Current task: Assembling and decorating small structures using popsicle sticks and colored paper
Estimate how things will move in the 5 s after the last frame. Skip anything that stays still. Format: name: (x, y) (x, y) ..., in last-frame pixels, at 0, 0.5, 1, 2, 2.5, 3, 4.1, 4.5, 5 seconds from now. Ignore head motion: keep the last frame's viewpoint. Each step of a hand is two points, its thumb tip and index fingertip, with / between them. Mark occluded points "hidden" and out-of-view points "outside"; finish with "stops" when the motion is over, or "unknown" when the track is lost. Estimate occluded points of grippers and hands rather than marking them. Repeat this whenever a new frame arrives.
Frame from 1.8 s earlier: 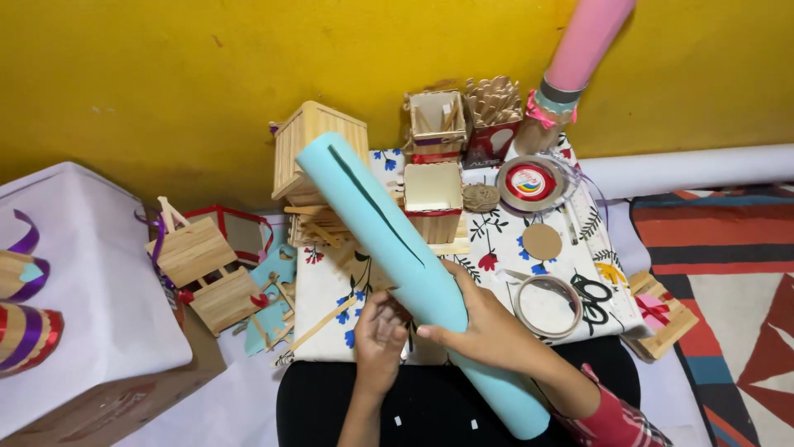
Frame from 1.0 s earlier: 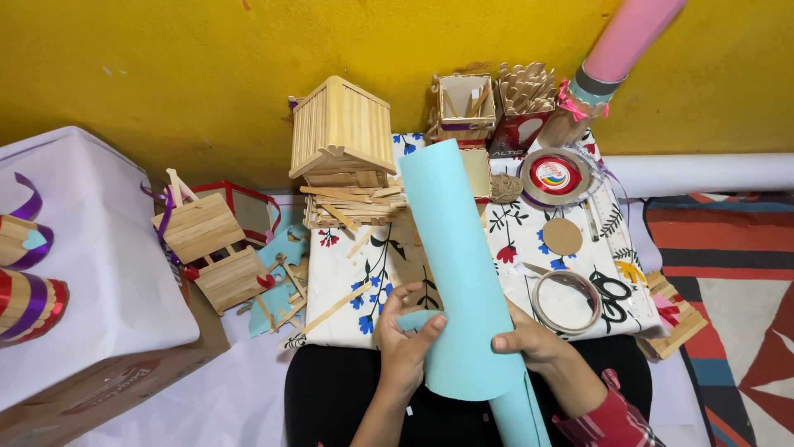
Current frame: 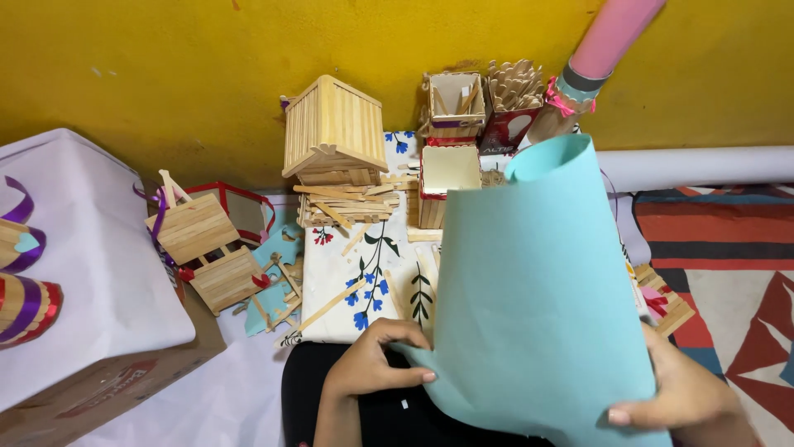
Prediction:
light blue paper roll: (552, 304) (580, 339) (585, 272) (411, 285) (393, 289) (407, 291) (385, 272) (386, 272) (369, 264)
black-handled scissors: (589, 288) (589, 288) (589, 288) (589, 288) (589, 288) (590, 285) (590, 288) (588, 268) (481, 283)
thin tape ring: (559, 296) (559, 296) (559, 296) (559, 296) (559, 296) (559, 296) (585, 315) (570, 283) (570, 283)
left hand: (428, 379)/(425, 361) (362, 303)/(431, 296) (548, 436)/(490, 290) (371, 388)/(346, 365) (423, 373)/(391, 350) (425, 369)/(388, 352) (394, 334)/(386, 325) (388, 334)/(371, 322) (398, 340)/(383, 330)
right hand: (622, 418)/(597, 332) (581, 387)/(555, 361) (576, 349)/(538, 327) (497, 342)/(462, 270) (475, 313)/(445, 286) (601, 307)/(599, 289) (605, 303)/(599, 288) (569, 279)/(588, 276) (492, 301)/(494, 269)

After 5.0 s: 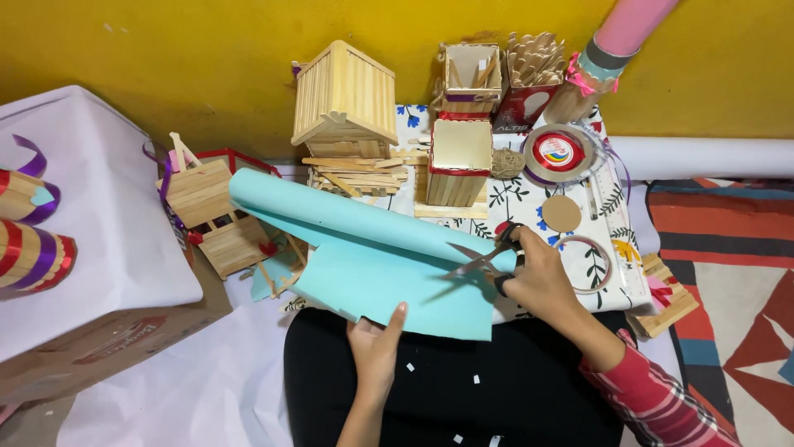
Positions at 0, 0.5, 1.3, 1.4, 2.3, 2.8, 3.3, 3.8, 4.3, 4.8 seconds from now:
light blue paper roll: (375, 233) (378, 239) (385, 246) (386, 246) (393, 247) (394, 246) (394, 244) (397, 243) (395, 246) (388, 248)
black-handled scissors: (489, 258) (577, 323) (538, 317) (540, 316) (514, 308) (506, 302) (502, 298) (497, 297) (490, 295) (487, 295)
left hand: (401, 309)/(386, 300) (412, 322)/(387, 298) (421, 329)/(398, 303) (420, 328)/(402, 302) (433, 331)/(417, 307) (439, 331)/(425, 310) (444, 332)/(434, 313) (446, 332)/(435, 316) (451, 333)/(441, 316) (456, 336)/(449, 311)
right hand: (498, 277)/(503, 244) (588, 361)/(596, 346) (547, 337)/(588, 342) (550, 342)/(587, 346) (521, 334)/(558, 337) (515, 326)/(540, 317) (518, 315)/(539, 313) (508, 314)/(529, 314) (509, 315)/(510, 285) (502, 313)/(499, 287)

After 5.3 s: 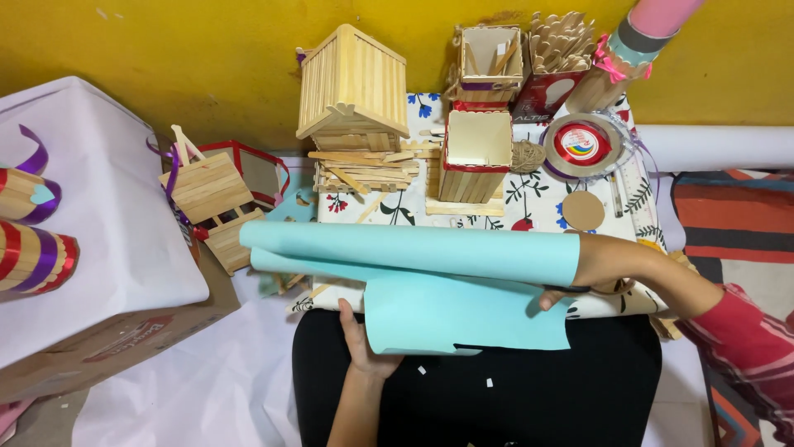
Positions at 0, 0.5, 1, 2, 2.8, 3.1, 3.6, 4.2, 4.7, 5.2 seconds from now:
light blue paper roll: (412, 255) (444, 265) (443, 250) (426, 257) (427, 265) (433, 268) (425, 274) (416, 257) (404, 250) (407, 252)
black-handled scissors: (564, 289) (662, 310) (594, 407) (514, 360) (513, 351) (512, 352) (511, 350) (528, 343) (592, 281) (558, 268)
left hand: (338, 306)/(392, 279) (423, 324)/(415, 291) (430, 320)/(421, 287) (436, 323)/(431, 297) (443, 331)/(439, 314) (442, 338)/(437, 312) (440, 336)/(436, 310) (426, 329)/(421, 299) (409, 322)/(408, 294) (410, 323)/(407, 290)
right hand: (545, 307)/(558, 284) (672, 346)/(679, 338) (617, 441)/outside (514, 396)/(527, 413) (502, 373)/(528, 401) (502, 375)/(517, 398) (501, 373)/(527, 397) (524, 375)/(549, 393) (583, 310)/(617, 329) (547, 299)/(554, 301)

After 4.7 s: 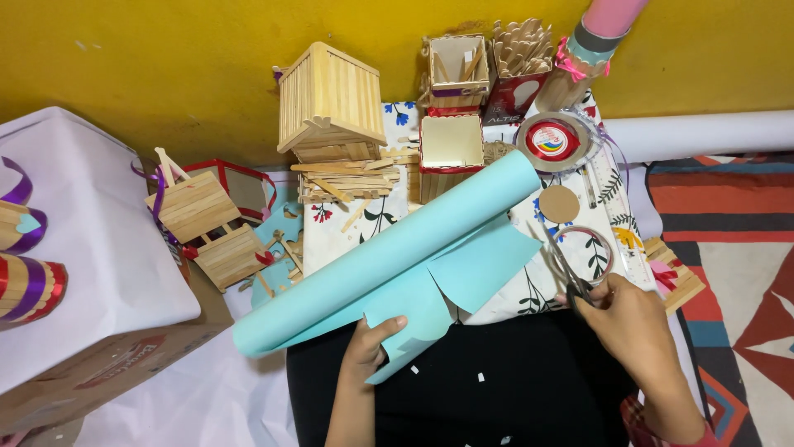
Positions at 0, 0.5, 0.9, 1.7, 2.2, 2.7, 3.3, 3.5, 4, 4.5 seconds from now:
light blue paper roll: (390, 256) (392, 258) (393, 256) (400, 267) (424, 241) (418, 240) (390, 253) (400, 275) (488, 274) (429, 324)
black-handled scissors: (566, 271) (532, 260) (543, 268) stops
small light blue paper rectangle: (486, 263) (486, 263) (486, 263) (480, 276) (488, 269) (483, 264) (476, 264) (531, 268) stops
left hand: (398, 325)/(397, 298) (399, 326)/(396, 295) (400, 325)/(395, 295) (409, 329)/(411, 301) (418, 320)/(421, 292) (383, 279)/(398, 271) (383, 295)/(381, 271) (387, 314)/(380, 278) (382, 302)/(387, 272) (389, 329)/(386, 287)
right hand: (562, 300)/(595, 316) (527, 292)/(533, 293) (448, 315)/(450, 311) (468, 271)/(485, 248) (462, 260)/(461, 254) (462, 255)/(456, 251) (464, 234)/(466, 214) (475, 334)/(459, 244) (559, 314)/(556, 228) (493, 424)/(490, 418)

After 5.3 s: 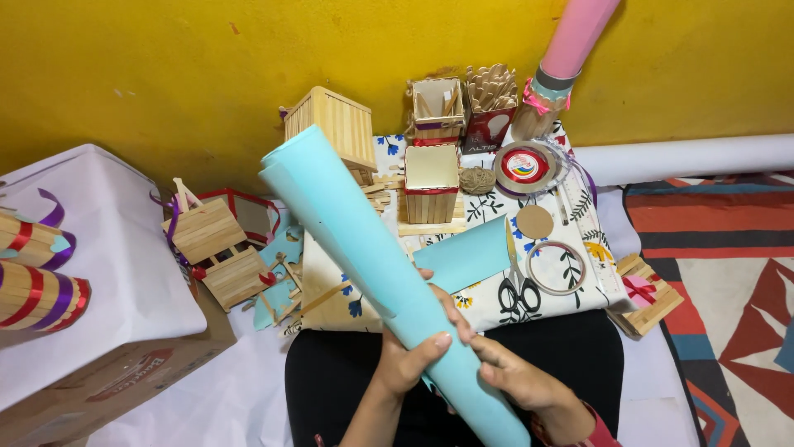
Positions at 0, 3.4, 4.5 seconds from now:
light blue paper roll: (395, 288) (616, 103) (616, 103)
small light blue paper rectangle: (464, 257) (464, 257) (434, 252)
wooden popsicle stick: hidden (340, 296) (325, 302)
left hand: (445, 336)/(426, 268) (333, 302)/(322, 294) (382, 246)/(386, 252)
right hand: (484, 367)/(456, 338) (606, 163)/(662, 130) (473, 241)/(480, 231)

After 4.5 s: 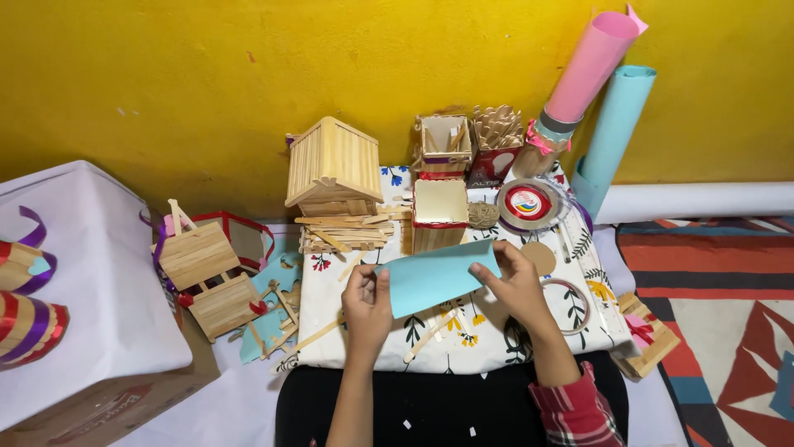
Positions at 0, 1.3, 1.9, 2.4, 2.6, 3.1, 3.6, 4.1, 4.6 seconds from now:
small light blue paper rectangle: (438, 277) (424, 304) (430, 313) (435, 352) (435, 343) (511, 295) stops
wooden popsicle stick: (429, 335) hidden hidden hidden hidden (427, 325) (421, 329) (368, 300) (367, 289)
left hand: (385, 271)/(389, 276) (404, 300)/(410, 292) (393, 302)/(408, 313) (410, 309)/(411, 295) (399, 300)/(403, 294) (426, 336)/(417, 328) (410, 339)/(402, 343) (366, 322)/(347, 303) (354, 317)/(351, 307)
right hand: (474, 266)/(480, 257) (476, 291)/(451, 275) (449, 303)/(451, 274) (444, 329)/(433, 290) (449, 334)/(442, 293) (535, 257)/(517, 265) (533, 256)/(518, 259) (531, 256)/(516, 264) (529, 256)/(515, 268)

